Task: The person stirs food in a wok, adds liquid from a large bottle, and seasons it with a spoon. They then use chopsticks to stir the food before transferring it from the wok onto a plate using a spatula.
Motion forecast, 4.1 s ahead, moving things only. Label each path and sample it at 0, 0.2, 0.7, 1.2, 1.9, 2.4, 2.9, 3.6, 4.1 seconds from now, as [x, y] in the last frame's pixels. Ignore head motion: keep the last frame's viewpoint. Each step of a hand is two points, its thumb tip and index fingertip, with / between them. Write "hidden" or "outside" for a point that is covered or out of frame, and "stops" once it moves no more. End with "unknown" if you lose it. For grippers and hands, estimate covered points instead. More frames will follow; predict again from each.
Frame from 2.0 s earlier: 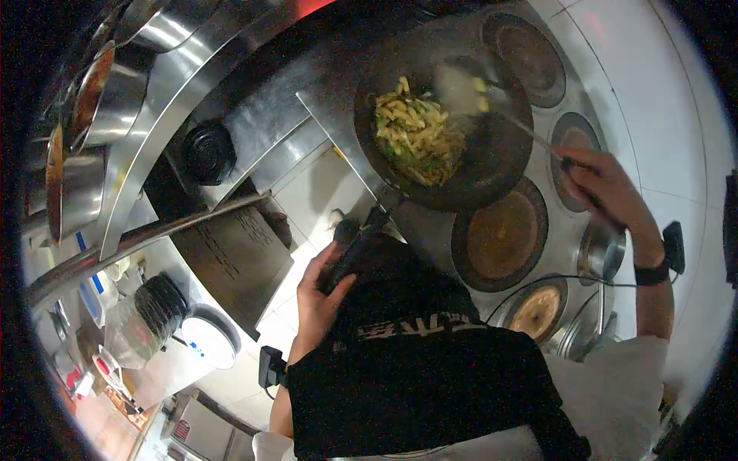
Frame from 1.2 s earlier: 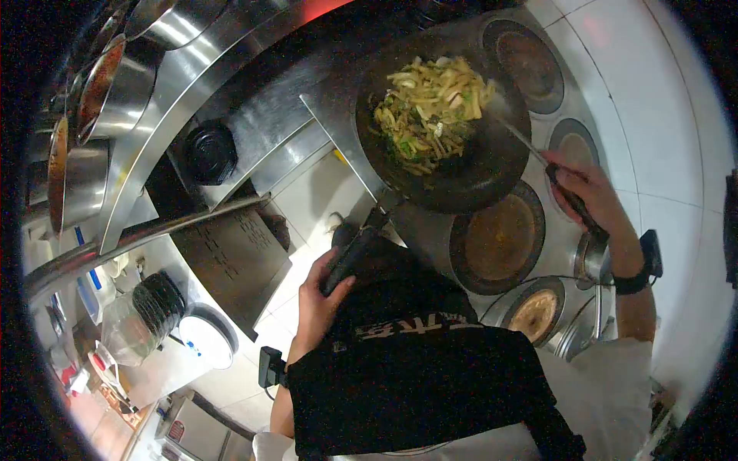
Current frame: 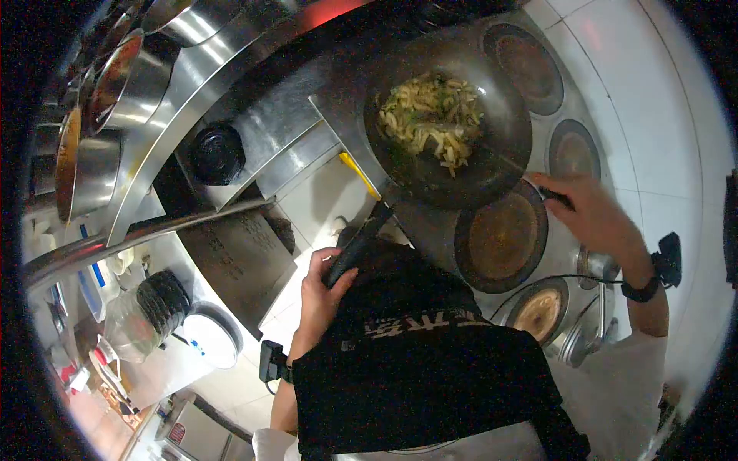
metal spatula with black handle: [505, 161] [490, 118] [535, 159] [528, 140] [502, 143] [493, 195] [498, 176] [532, 202] [489, 179]
white plate with blue flowers: [211, 338] [211, 338] [211, 338] [211, 338] [211, 338] [212, 336] [244, 352] [309, 256] [335, 224]
left hand: [354, 272]/[337, 255] [353, 273]/[338, 255] [352, 271]/[340, 249] [348, 277]/[332, 251] [292, 322]/[304, 327] [232, 355]/[239, 345] [258, 385]/[255, 372] [300, 324]/[287, 295] [307, 285]/[293, 252]
right hand: [549, 204]/[532, 175] [540, 165]/[523, 136] [573, 178]/[558, 168] [569, 194]/[557, 172] [536, 193]/[527, 165] [432, 308]/[418, 297] [522, 218]/[519, 201] [568, 212]/[557, 208] [517, 214]/[506, 197]

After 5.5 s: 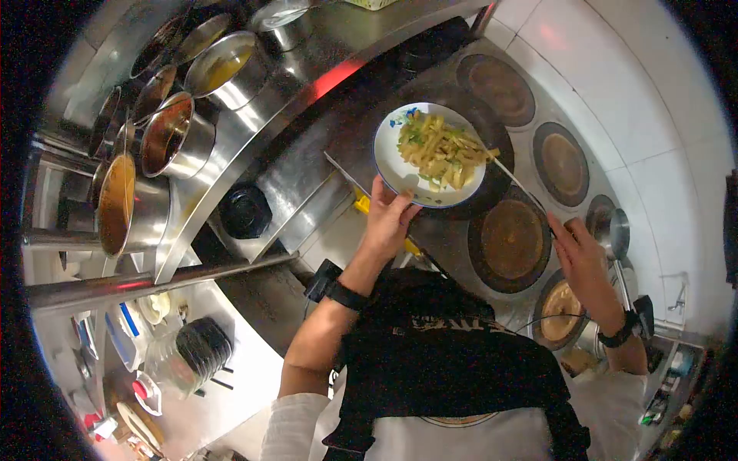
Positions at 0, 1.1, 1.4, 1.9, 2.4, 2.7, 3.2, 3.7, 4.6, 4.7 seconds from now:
metal spatula with black handle: [515, 182] [541, 154] [487, 154] [476, 178] [499, 167] [516, 168] [526, 166] [503, 168] [524, 165] [537, 158]
white plate with blue flowers: [430, 156] [422, 128] [399, 135] [344, 190] [377, 172] [417, 135] [441, 122] [434, 116] [422, 116] [413, 124]
left hand: [410, 189]/[396, 168] [394, 176]/[385, 159] [367, 185]/[356, 170] [330, 238]/[315, 223] [357, 220]/[340, 202] [395, 180]/[381, 166] [421, 167]/[404, 153] [419, 159]/[399, 143] [408, 162]/[383, 145] [394, 171]/[373, 155]
right hand: [558, 245]/[551, 216] [575, 203]/[570, 180] [523, 176]/[515, 162] [510, 192]/[499, 187] [530, 199]/[520, 186] [557, 220]/[544, 202] [552, 249]/[550, 216] [506, 263]/[513, 229] [537, 255]/[540, 219] [552, 236]/[554, 205]

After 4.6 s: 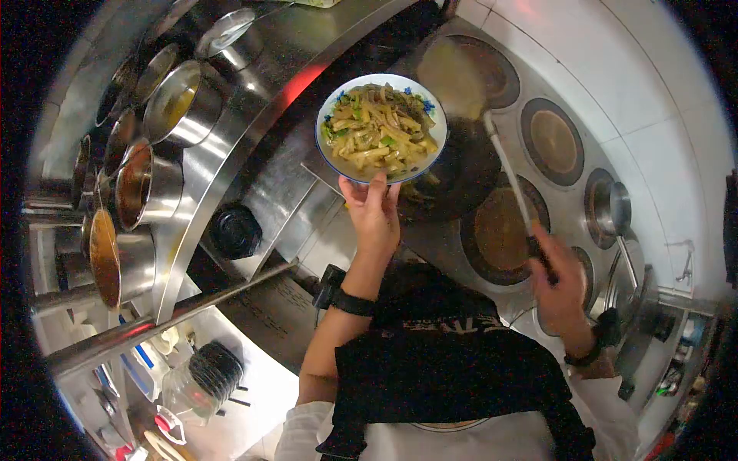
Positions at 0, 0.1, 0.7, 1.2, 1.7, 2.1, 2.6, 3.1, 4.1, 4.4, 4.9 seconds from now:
metal spatula with black handle: [507, 167] [523, 155] [505, 157] [442, 161] [506, 159] [508, 171] [518, 153] [551, 149] [545, 174] [531, 156] [471, 172]
white plate with blue flowers: [382, 129] [374, 138] [287, 242] [320, 228] [377, 167] [404, 147] [412, 144] [426, 166] [434, 225] [492, 255] [520, 252]
left hand: [379, 174]/[352, 157] [366, 185]/[344, 169] [284, 288]/[277, 270] [309, 275]/[297, 257] [359, 215]/[342, 192] [388, 191]/[372, 168] [390, 189]/[376, 164] [408, 221]/[388, 188] [428, 287]/[409, 263] [477, 300]/[466, 276] [509, 276]/[499, 254]
right hand: [530, 263]/[530, 224] [546, 238]/[547, 203] [547, 176]/[533, 166] [477, 179]/[465, 173] [562, 208]/[544, 191] [554, 236]/[544, 210] [559, 239]/[554, 207] [592, 232]/[586, 204] [579, 234]/[573, 210] [568, 195]/[559, 171] [510, 185]/[494, 167]

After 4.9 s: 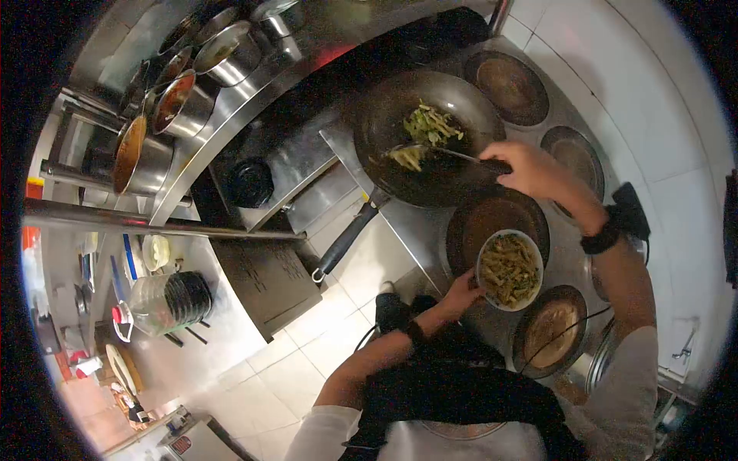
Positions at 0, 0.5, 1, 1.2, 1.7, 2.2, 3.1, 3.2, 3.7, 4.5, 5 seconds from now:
black wok with long handle: [429, 138] [429, 138] [426, 142] [429, 162] [469, 177] [498, 182] [544, 208] [548, 207] [552, 207] [562, 195] [569, 207]
metal spatula with black handle: [455, 154] [469, 138] [479, 176] [477, 164] [528, 208] [534, 269] [576, 322] [579, 324] [580, 317] [577, 320] [597, 353]
left hand: [488, 289]/[484, 264] [398, 266]/[390, 237] [411, 260]/[404, 262] [403, 298]/[399, 295] [409, 331]/[402, 325] [410, 321]/[409, 310] [450, 310]/[451, 294] [453, 307]/[455, 289] [456, 300]/[456, 285] [473, 318]/[474, 310] [471, 325]/[471, 316]
right hand: [495, 176]/[481, 155] [513, 165]/[498, 145] [511, 217]/[503, 192] [510, 222]/[504, 193] [552, 292]/[558, 260] [568, 333]/[571, 305] [585, 362]/[591, 341] [587, 366]/[592, 345] [592, 355]/[595, 332] [581, 360]/[586, 338] [591, 369]/[602, 341]

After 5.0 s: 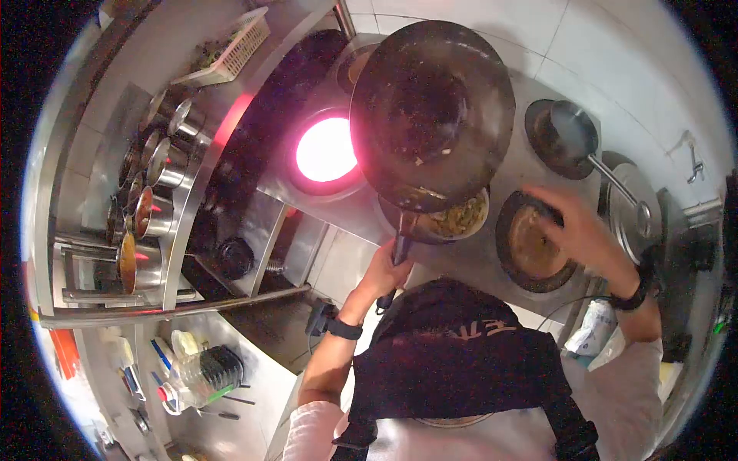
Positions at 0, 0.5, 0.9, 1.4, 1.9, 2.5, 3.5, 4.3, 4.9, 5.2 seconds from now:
black wok with long handle: [432, 115] [432, 110] [443, 120] [448, 117] [461, 118] [458, 117] [440, 111] [427, 108] [421, 111] [414, 108]
metal spatula with black handle: [536, 205] [519, 178] [519, 193] [512, 178] [518, 189] [523, 191] [512, 202] [508, 187] [497, 193] [511, 187]
left hand: [413, 259]/[410, 252] [403, 250]/[401, 233] [406, 244]/[399, 230] [404, 244]/[396, 227] [407, 240]/[399, 227] [401, 242]/[394, 224] [404, 251]/[403, 237] [395, 249]/[392, 238] [404, 253]/[403, 245] [406, 254]/[402, 251]
right hand: [545, 225]/[528, 189] [571, 212]/[551, 187] [563, 221]/[544, 198] [561, 217]/[547, 195] [567, 218]/[549, 197] [564, 233]/[547, 206] [555, 236]/[539, 213] [556, 236]/[541, 213] [519, 236]/[523, 221] [519, 230]/[523, 220]

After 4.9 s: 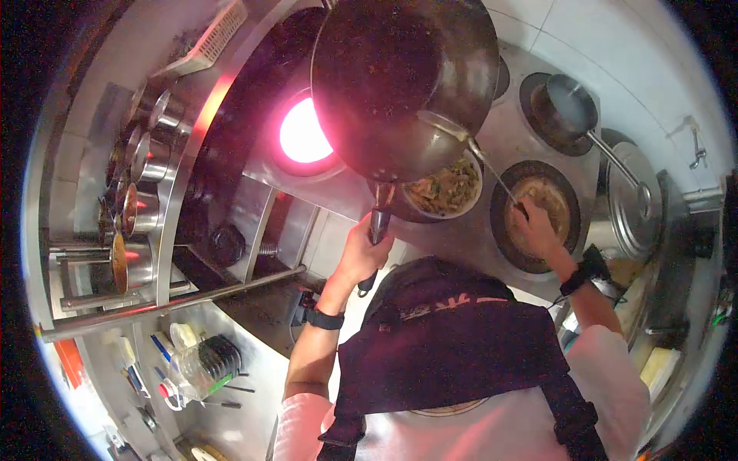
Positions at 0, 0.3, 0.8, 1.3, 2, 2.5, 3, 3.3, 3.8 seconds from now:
black wok with long handle: [405, 83] [396, 80] [389, 86] [380, 100] [362, 108] [339, 121] [353, 116] [345, 120] [357, 118]
metal spatula with black handle: [490, 169] [506, 162] [487, 175] [490, 187] [485, 162] [510, 154] [476, 165] [503, 189] [495, 145]
left hand: [391, 235]/[390, 227] [393, 237]/[388, 233] [394, 248]/[386, 246] [375, 268]/[368, 261] [367, 272]/[361, 266] [354, 271]/[348, 267] [362, 274]/[358, 268] [355, 277]/[351, 272] [365, 274]/[359, 268]
right hand: [514, 215]/[518, 199] [514, 209]/[518, 197] [503, 211]/[508, 202] [521, 213]/[526, 201] [516, 200]/[521, 187] [535, 211]/[535, 201] [522, 196]/[526, 182] [532, 221]/[537, 209] [532, 195]/[535, 191]

